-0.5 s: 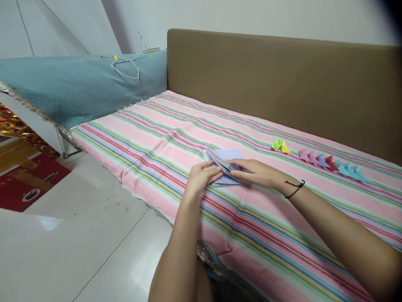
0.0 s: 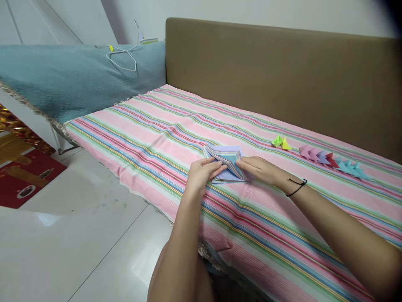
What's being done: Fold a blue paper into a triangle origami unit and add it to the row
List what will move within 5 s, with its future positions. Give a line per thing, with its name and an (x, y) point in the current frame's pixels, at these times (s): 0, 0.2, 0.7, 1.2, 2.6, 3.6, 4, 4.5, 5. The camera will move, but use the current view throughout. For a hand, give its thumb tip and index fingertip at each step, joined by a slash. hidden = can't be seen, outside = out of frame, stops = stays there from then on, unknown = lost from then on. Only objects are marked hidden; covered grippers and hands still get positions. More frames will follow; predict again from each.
lavender-blue paper sheet: (225, 150) (225, 150) (226, 149) (225, 152) (230, 157) (301, 178) (342, 214) (331, 206) (310, 165)
thick stack of colored paper: (224, 165) (224, 165) (224, 164) (223, 167) (225, 169) (226, 157) stops
left hand: (221, 164)/(219, 159) (222, 164)/(220, 158) (221, 164)/(220, 160) (221, 163)/(222, 164) (222, 162)/(220, 166) (273, 168)/(269, 151) (311, 195)/(309, 189) (305, 192)/(302, 190) (252, 160)/(253, 156)
right hand: (237, 163)/(236, 173) (237, 160)/(234, 160) (238, 163)/(228, 150) (232, 173)/(236, 137) (238, 166)/(232, 149) (340, 169)/(332, 171) (387, 226)/(365, 216) (358, 216)/(344, 202) (328, 176)/(321, 166)

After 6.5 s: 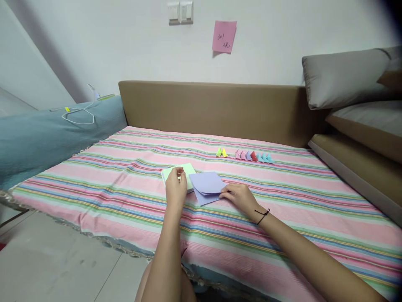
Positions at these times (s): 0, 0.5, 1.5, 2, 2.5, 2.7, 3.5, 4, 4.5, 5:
lavender-blue paper sheet: (208, 183) (273, 190) (325, 241) (309, 203) (299, 209) (290, 206) (303, 230) (304, 238) (311, 211) (373, 215)
small bunch of lavender-blue sheets: (207, 199) (213, 188) (208, 183) stops
left hand: (183, 173)/(185, 169) (226, 206)/(224, 189) (316, 233)/(282, 210) (291, 201)/(284, 196) (305, 203)/(284, 188) (289, 197)/(273, 187) (309, 261)/(305, 248) (288, 234)/(279, 222) (302, 202)/(286, 192) (359, 188)/(358, 179)
right hand: (220, 193)/(220, 198) (300, 189)/(293, 188) (379, 250)/(349, 232) (329, 207)/(315, 203) (329, 218)/(297, 212) (332, 220)/(301, 199) (328, 253)/(323, 254) (319, 236)/(324, 240) (337, 211)/(332, 195) (388, 186)/(380, 176)

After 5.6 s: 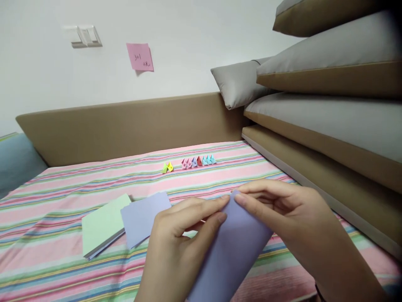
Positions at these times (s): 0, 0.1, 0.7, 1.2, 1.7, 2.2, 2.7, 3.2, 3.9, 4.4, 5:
lavender-blue paper sheet: (232, 250) (235, 252) (246, 256) (252, 258) (251, 259) (242, 207) (237, 200) (236, 201) (223, 202) (225, 244) (227, 243)
left hand: (223, 216)/(233, 206) (224, 219)/(236, 208) (232, 224)/(245, 211) (235, 226)/(242, 207) (233, 224)/(241, 207) (218, 209)/(213, 190) (201, 199)/(197, 192) (199, 198)/(193, 194) (193, 198)/(191, 196) (206, 236)/(203, 238) (203, 237)/(207, 231)
right hand: (236, 197)/(231, 197) (238, 198)/(232, 196) (248, 202)/(239, 199) (248, 204)/(240, 199) (246, 204)/(239, 204) (266, 167)/(263, 166) (266, 170)/(265, 168) (268, 171)/(266, 167) (250, 179)/(249, 177) (239, 223)/(239, 225) (242, 226)/(243, 229)

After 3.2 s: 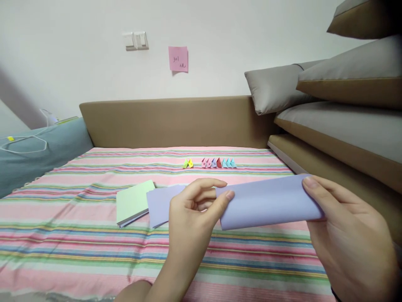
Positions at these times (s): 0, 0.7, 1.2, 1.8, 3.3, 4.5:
lavender-blue paper sheet: (267, 202) (250, 202) (239, 244) (240, 245) (238, 244) (243, 255)
left hand: (232, 191)/(226, 187) (221, 192)/(218, 189) (221, 232)/(218, 233) (218, 233)/(222, 228) (243, 268)/(243, 249) (236, 260)/(242, 251)
right hand: (305, 180)/(302, 176) (281, 185)/(279, 183) (257, 229)/(256, 230) (258, 232)/(258, 236) (248, 268)/(238, 246) (263, 284)/(246, 262)

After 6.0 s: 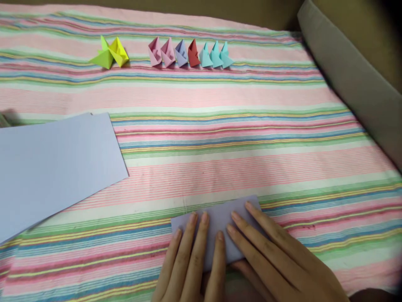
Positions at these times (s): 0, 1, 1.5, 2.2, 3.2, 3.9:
left hand: (213, 270)/(221, 237) (210, 271)/(220, 235) (213, 272)/(223, 236) (220, 284)/(225, 237) (237, 301)/(228, 237) outside/(233, 240)
right hand: (247, 262)/(230, 234) (242, 258)/(228, 231) (251, 270)/(230, 241) (250, 273)/(230, 248) (247, 259)/(230, 235) (245, 256)/(230, 235)

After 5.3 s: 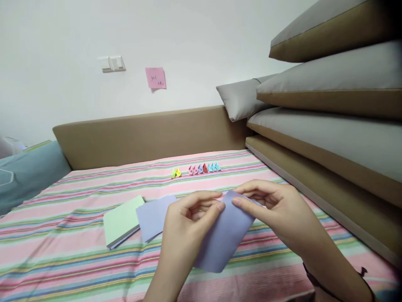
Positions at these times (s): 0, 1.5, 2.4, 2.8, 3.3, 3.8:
lavender-blue paper sheet: (226, 232) (224, 224) (221, 234) (222, 235) (224, 238) (220, 236)
right hand: (234, 199)/(229, 198) (224, 207)/(226, 186) (221, 211)/(222, 190) (223, 212)/(222, 190) (220, 211)/(216, 200) (226, 199)/(231, 210)

